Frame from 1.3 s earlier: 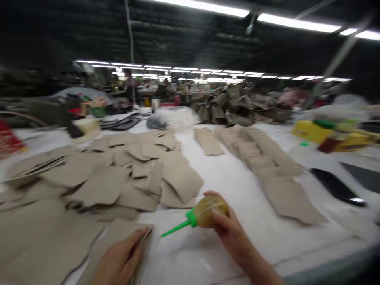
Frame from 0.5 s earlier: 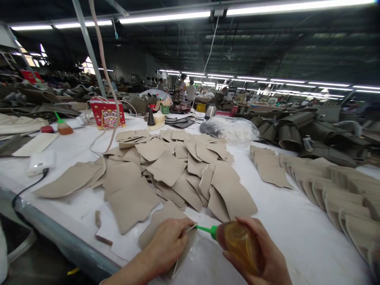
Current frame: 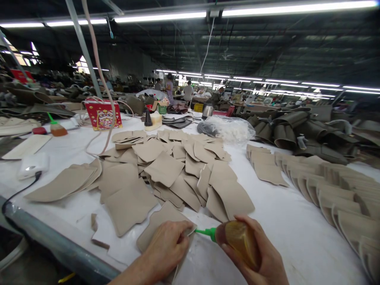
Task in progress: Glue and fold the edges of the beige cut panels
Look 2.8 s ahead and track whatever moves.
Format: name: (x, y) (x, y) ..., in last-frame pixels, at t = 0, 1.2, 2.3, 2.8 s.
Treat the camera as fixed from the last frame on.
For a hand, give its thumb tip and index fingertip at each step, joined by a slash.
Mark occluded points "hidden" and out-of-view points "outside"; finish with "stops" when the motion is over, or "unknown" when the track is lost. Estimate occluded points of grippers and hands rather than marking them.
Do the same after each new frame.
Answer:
glue bottle with green nozzle: (237, 241) (236, 253) (238, 268) (235, 276)
right hand: (228, 239)/(236, 218) (231, 251)/(236, 229) (232, 273)/(237, 244) (233, 283)/(235, 247)

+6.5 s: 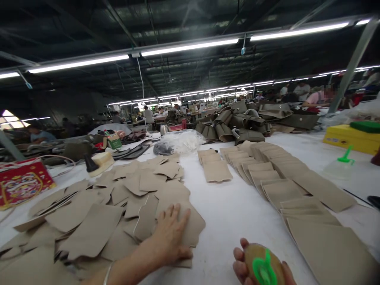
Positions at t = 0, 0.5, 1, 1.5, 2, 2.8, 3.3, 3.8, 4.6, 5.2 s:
glue bottle with green nozzle: hidden hidden hidden outside outside outside outside (163, 282) outside outside
beige cut panel: (185, 225) (147, 204) outside outside outside outside outside outside outside outside
left hand: (189, 252)/(189, 209) (151, 221)/(154, 188) outside outside outside outside outside outside outside outside

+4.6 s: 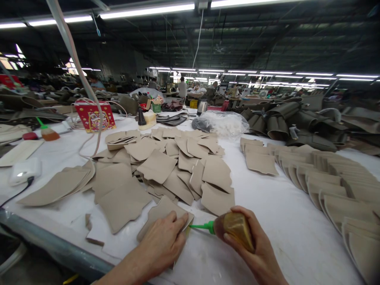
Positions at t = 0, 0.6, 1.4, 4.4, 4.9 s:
glue bottle with green nozzle: (234, 230) (232, 244) (232, 258) hidden hidden
beige cut panel: (166, 224) (166, 227) (165, 229) (263, 166) (263, 166)
beige cut panel: (217, 173) (217, 173) (217, 173) (221, 172) (208, 155)
left hand: (181, 230)/(191, 218) (180, 231)/(189, 216) (180, 232)/(188, 216) (243, 195)/(240, 175) (214, 154)/(216, 150)
right hand: (227, 234)/(233, 214) (224, 250)/(230, 226) (226, 263)/(231, 234) unknown

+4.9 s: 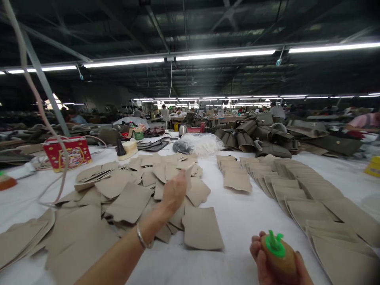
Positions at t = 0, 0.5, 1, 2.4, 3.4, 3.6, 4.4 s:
glue bottle with green nozzle: hidden (254, 255) (230, 276) (177, 258) (187, 254) (184, 266) (184, 279)
beige cut panel: (180, 180) outside outside (116, 277) (115, 278) (114, 281) outside
left hand: (183, 179)/(186, 174) outside/(99, 279) outside (138, 275)/(154, 265) (138, 275)/(153, 267) (139, 273)/(154, 263) (138, 276)/(153, 254)

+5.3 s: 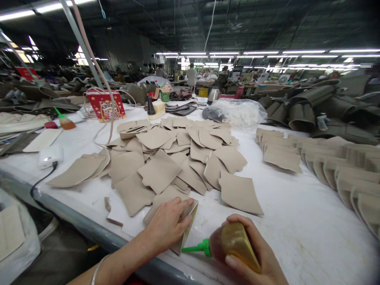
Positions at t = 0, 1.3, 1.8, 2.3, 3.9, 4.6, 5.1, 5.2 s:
glue bottle with green nozzle: (233, 245) (281, 214) outside outside hidden (369, 267) (337, 263) (336, 258)
beige cut panel: (171, 216) (180, 212) (208, 201) (243, 187) (310, 179) stops
beige cut panel: (240, 193) (240, 193) (240, 193) (240, 193) (217, 228) (209, 224) (199, 214) (198, 214)
left hand: (188, 214)/(195, 202) (169, 208)/(177, 190) unknown
right hand: (229, 248)/(232, 220) (293, 208)/(281, 201) outside outside unknown

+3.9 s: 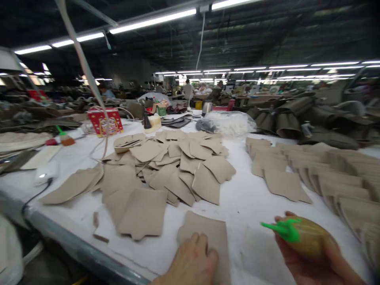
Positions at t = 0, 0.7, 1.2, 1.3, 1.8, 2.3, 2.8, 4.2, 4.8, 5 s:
glue bottle with green nozzle: hidden (329, 271) (297, 266) (295, 261) (290, 260) (259, 245) (250, 245) (251, 269) (248, 281) (260, 264)
beige cut panel: (205, 241) (195, 237) (186, 226) (185, 226) (185, 225) (185, 223) (185, 224) (185, 228) stops
left hand: (218, 274)/(214, 260) (218, 262)/(220, 233) (197, 239)/(204, 233) (199, 243)/(204, 233) (197, 238)/(208, 230) (198, 230)/(211, 233) (198, 230)/(208, 234) (201, 229)/(214, 222) (201, 230)/(211, 221) (201, 229)/(212, 220)

